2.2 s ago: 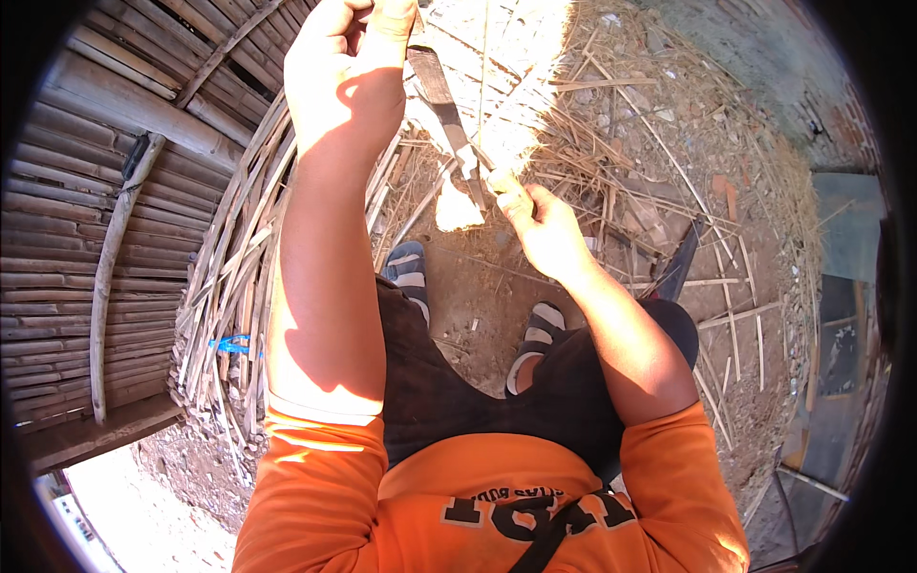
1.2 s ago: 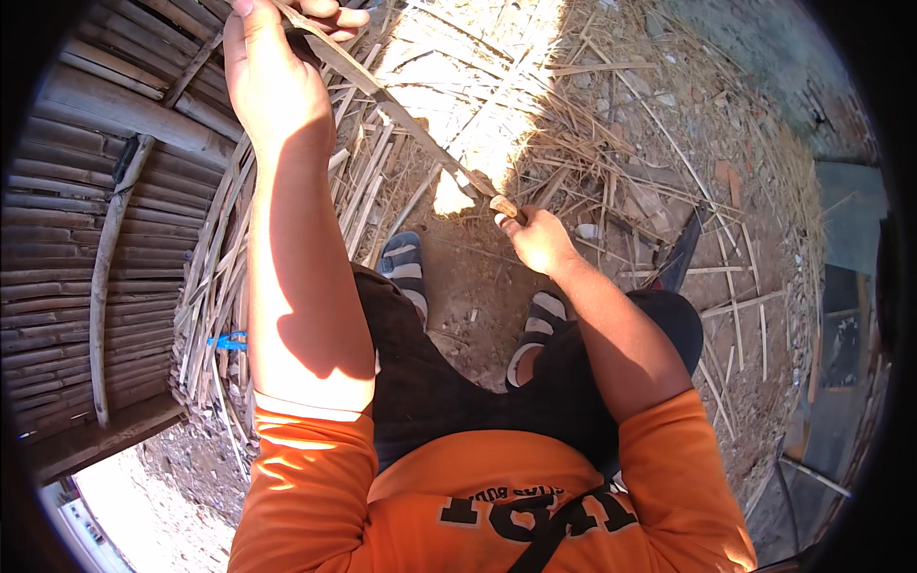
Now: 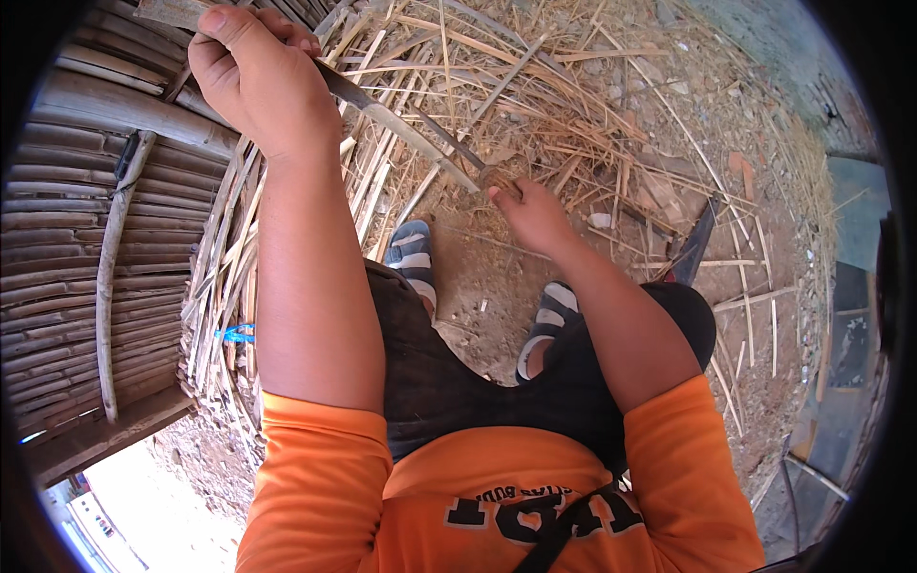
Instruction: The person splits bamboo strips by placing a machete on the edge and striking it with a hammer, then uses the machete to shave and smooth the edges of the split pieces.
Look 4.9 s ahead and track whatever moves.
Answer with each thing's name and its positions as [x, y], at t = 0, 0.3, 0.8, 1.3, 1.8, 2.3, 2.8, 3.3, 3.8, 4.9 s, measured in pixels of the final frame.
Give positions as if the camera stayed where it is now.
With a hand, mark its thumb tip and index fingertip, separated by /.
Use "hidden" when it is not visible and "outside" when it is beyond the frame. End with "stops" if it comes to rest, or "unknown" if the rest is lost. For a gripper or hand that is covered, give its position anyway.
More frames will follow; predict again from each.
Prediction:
wooden-handled machete: [466, 153] [503, 208] [473, 109] [458, 111] [411, 167] [436, 170] [406, 164] [414, 160] [413, 141] [425, 131]
bamboo strip with a dark end: [358, 97] [349, 99] [339, 102] [315, 116] [335, 132] [336, 133] [331, 137] [350, 131] [341, 134] [351, 135]
left hand: [212, 9]/[254, 16] [194, 23]/[227, 26] [184, 27]/[223, 25] [83, 59]/outside [97, 61]/[140, 98] [95, 58]/[137, 95] [96, 69]/[134, 106] [102, 48]/[145, 93] [91, 58]/[143, 97] [96, 53]/[142, 97]
right hand: [492, 193]/[513, 198] [517, 233]/[538, 229] [510, 148]/[504, 172] [495, 181]/[510, 187] [445, 241]/[461, 223] [471, 236]/[482, 212] [460, 248]/[467, 220] [471, 248]/[480, 220] [468, 237]/[475, 212] [461, 235]/[474, 212]

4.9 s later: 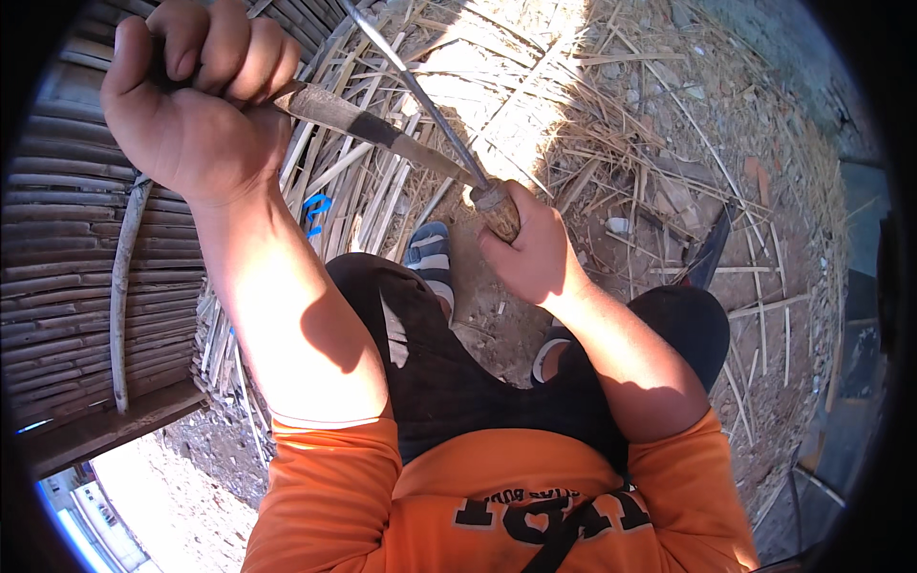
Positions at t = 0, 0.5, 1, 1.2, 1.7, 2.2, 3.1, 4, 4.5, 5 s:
wooden-handled machete: [447, 132] [444, 162] [446, 164] [443, 164] [445, 161] [445, 164] [441, 164] [467, 153] [461, 159] [460, 176]
bamboo strip with a dark end: [380, 132] [382, 127] [384, 127] [369, 134] [368, 134] [369, 135] [372, 131] [434, 120] [400, 123] [390, 123]
left hand: [123, 40]/[171, 86] [139, 17]/[195, 66] [139, 23]/[179, 73] [126, 50]/[169, 93] [120, 51]/[172, 89] [122, 52]/[170, 90] [130, 48]/[170, 93] [147, 15]/[200, 77] [136, 37]/[187, 85] [144, 36]/[185, 82]

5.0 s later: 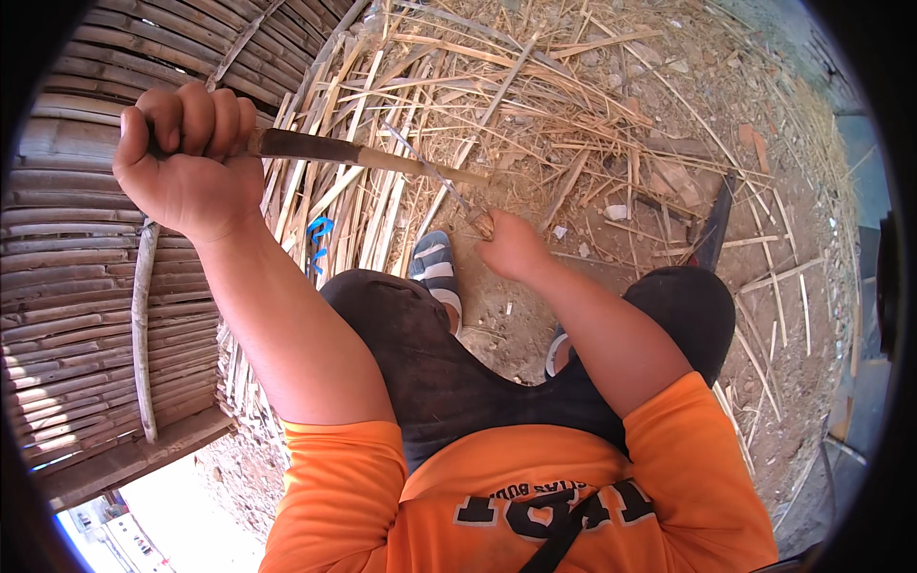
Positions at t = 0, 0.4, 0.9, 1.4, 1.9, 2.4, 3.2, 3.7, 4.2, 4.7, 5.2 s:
wooden-handled machete: [447, 185] [413, 152] [446, 178] [452, 175] [480, 193] [438, 174] [499, 106] [523, 21] [459, 90] [385, 100] [479, 87]
bamboo strip with a dark end: [351, 153] [358, 154] [352, 155] [351, 156] [357, 157] [354, 155] [215, 187] [315, 127] [345, 179] [295, 193] [382, 188]
left hand: [124, 115]/[169, 146] [122, 118]/[163, 152] [120, 124]/[161, 152] [120, 123]/[163, 153] [122, 119]/[168, 148] [123, 123]/[163, 151] [58, 446]/[40, 392] [209, 422]/[198, 410] [342, 434]/[343, 414] [330, 446]/[347, 444] [322, 466]/[327, 463]
right hand: [482, 243]/[488, 224] [470, 234]/[478, 214] [487, 236]/[497, 217] [484, 237]/[491, 228] [503, 241]/[514, 229] [485, 239]/[494, 222] [529, 180]/[544, 164] [592, 140]/[609, 114] [573, 167]/[576, 145] [513, 189]/[523, 157] [578, 137]/[575, 114]

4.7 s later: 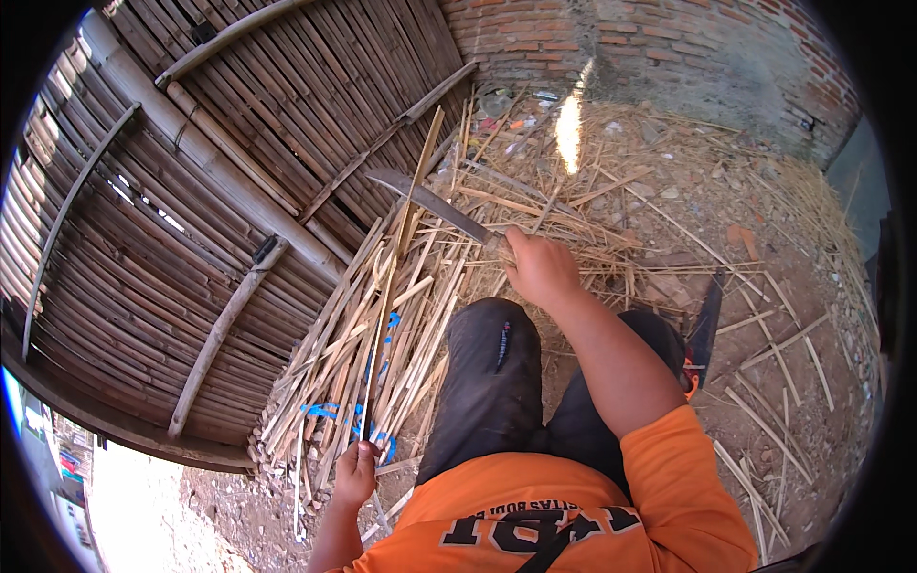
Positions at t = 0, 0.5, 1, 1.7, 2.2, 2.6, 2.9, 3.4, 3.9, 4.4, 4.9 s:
wooden-handled machete: [453, 216] [499, 217] [446, 283] [504, 209] [592, 173] [616, 174] [471, 222] [478, 221] [521, 184] [606, 151] [636, 172]
bamboo strip with a dark end: [394, 265] [444, 276] [417, 296] [448, 306] [458, 306] [460, 259] [448, 241] [468, 247] [453, 254] [344, 255] hidden
left hand: [365, 442]/[377, 455] [352, 458]/[353, 469] [347, 452]/[360, 471] [351, 458]/[356, 479] [347, 467]/[346, 484] [361, 445]/[366, 464] [375, 408]/[380, 432] [384, 394]/[396, 426] [379, 399]/[384, 425] [314, 360]/[290, 363] [380, 467]/[376, 482]
right hand: [512, 266]/[516, 247] [553, 242]/[551, 229] [530, 273]/[525, 256] [547, 259]/[553, 246] [599, 223]/[607, 218] [599, 221]/[603, 219] [536, 266]/[535, 246] [548, 261]/[546, 242] [568, 241]/[571, 221] [594, 214]/[602, 213] [613, 217]/[618, 219]

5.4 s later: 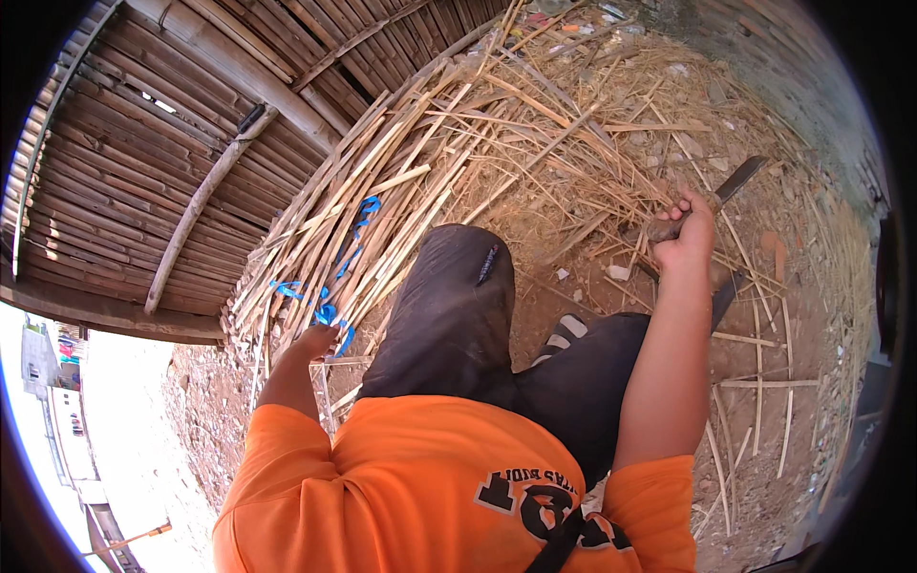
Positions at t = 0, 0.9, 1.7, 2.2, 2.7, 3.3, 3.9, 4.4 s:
wooden-handled machete: [721, 193] [783, 232] [757, 206] [722, 144] [627, 80] [693, 92] [624, 86] [563, 100]
pale bamboo strip: hidden hidden [389, 227] [312, 192] [456, 170] [557, 146] [578, 156] [547, 153]
left hand: [341, 325]/[339, 335] [371, 301]/[358, 289] [348, 297]/[343, 299] [291, 287]/[299, 293] [339, 275]/[360, 292] [455, 205]/[461, 170] [577, 168]/[574, 160] [544, 163]/[539, 158]
right hand: [686, 187]/[686, 191] [764, 235]/[765, 245] [734, 208]/[736, 217] [683, 165]/[686, 177] [585, 143]/[598, 149] [621, 122]/[638, 128] [591, 141]/[606, 135] [564, 175]/[588, 176]

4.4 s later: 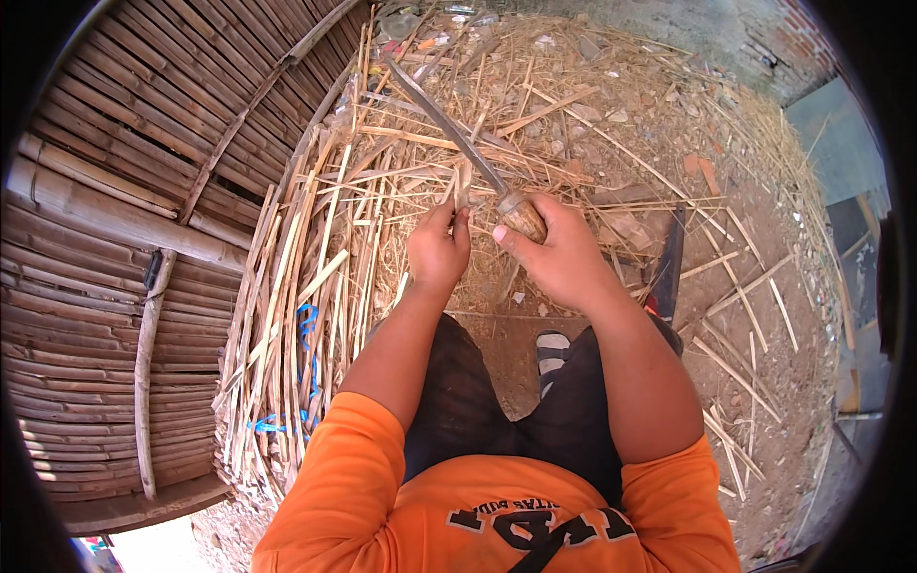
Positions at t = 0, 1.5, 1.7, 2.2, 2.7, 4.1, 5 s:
wooden-handled machete: [466, 146] [455, 163] [444, 172] [373, 210] [375, 225] [433, 217] [433, 242]
pale bamboo strip: [461, 201] [447, 208] [447, 212] [450, 235] [435, 240] [433, 267] hidden
dark-handled hammer: hidden hidden hidden [613, 257] [613, 257] [685, 171] [502, 203]
left hand: [463, 212]/[455, 209] [445, 217]/[440, 214] [451, 224]/[477, 237] [358, 259]/[385, 270] [345, 295]/[373, 317] [402, 298]/[426, 315] [410, 300]/[426, 323]
right hand: [500, 233]/[521, 217] [494, 225]/[499, 204] [477, 240]/[499, 195] [672, 212]/[662, 207] [588, 255]/[595, 244] [686, 216]/[677, 217] [555, 224]/[573, 221]

